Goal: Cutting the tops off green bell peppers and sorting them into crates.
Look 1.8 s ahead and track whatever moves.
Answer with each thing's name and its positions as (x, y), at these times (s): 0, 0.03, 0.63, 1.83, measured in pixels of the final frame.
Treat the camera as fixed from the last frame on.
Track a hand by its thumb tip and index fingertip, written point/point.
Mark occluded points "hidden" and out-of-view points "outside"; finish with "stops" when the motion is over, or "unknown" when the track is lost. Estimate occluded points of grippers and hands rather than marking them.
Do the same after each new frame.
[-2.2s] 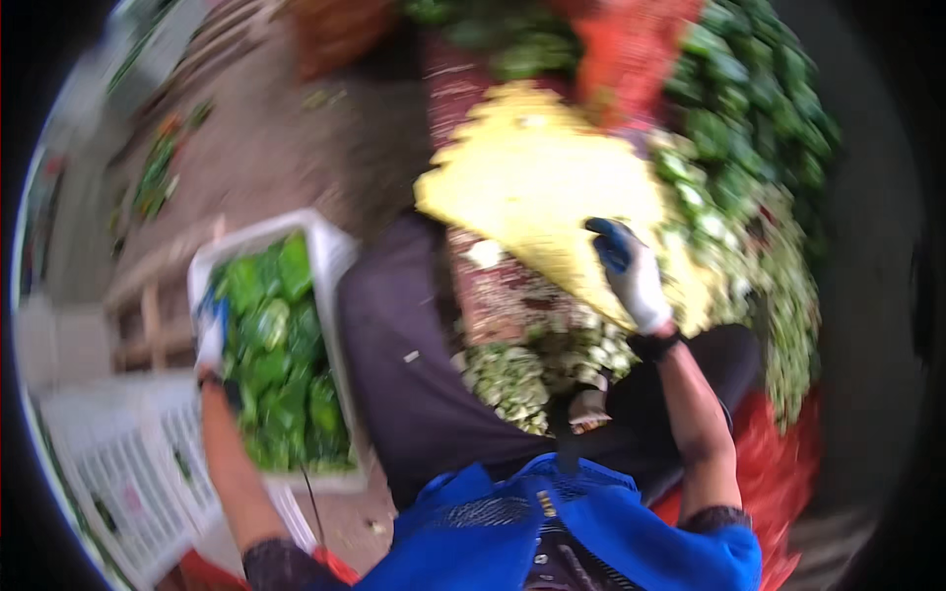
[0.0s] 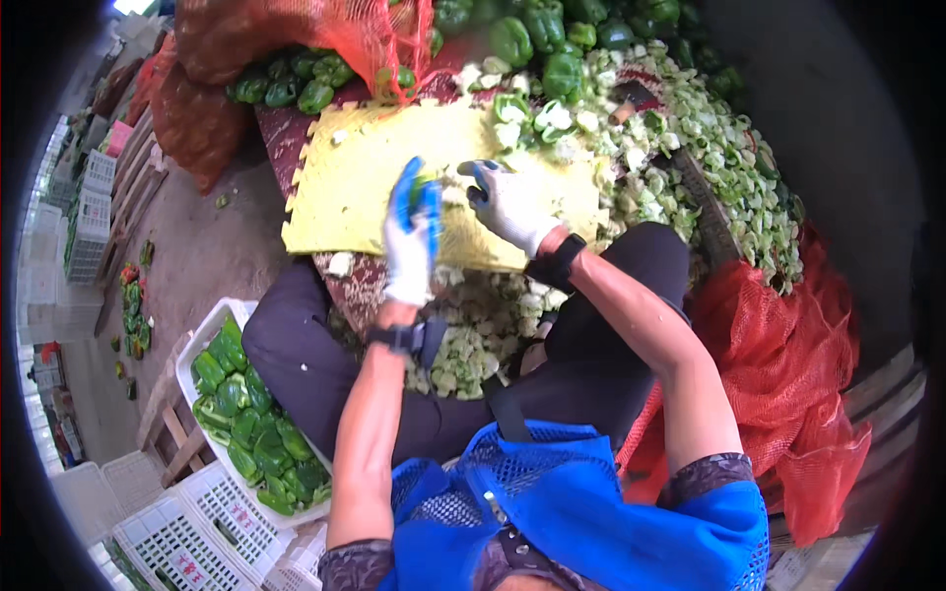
cut green bell pepper piece: (424, 195) (402, 209) (196, 421) hidden
cut green bell pepper piece: (511, 111) (511, 111) (514, 117) (388, 263)
left hand: (412, 200)/(409, 166) (387, 205)/(387, 172) (172, 404)/(171, 398) (381, 228)/(399, 208)
right hand: (461, 187)/(456, 161) (471, 180)/(467, 156) (529, 126)/(520, 103) (422, 280)/(391, 244)

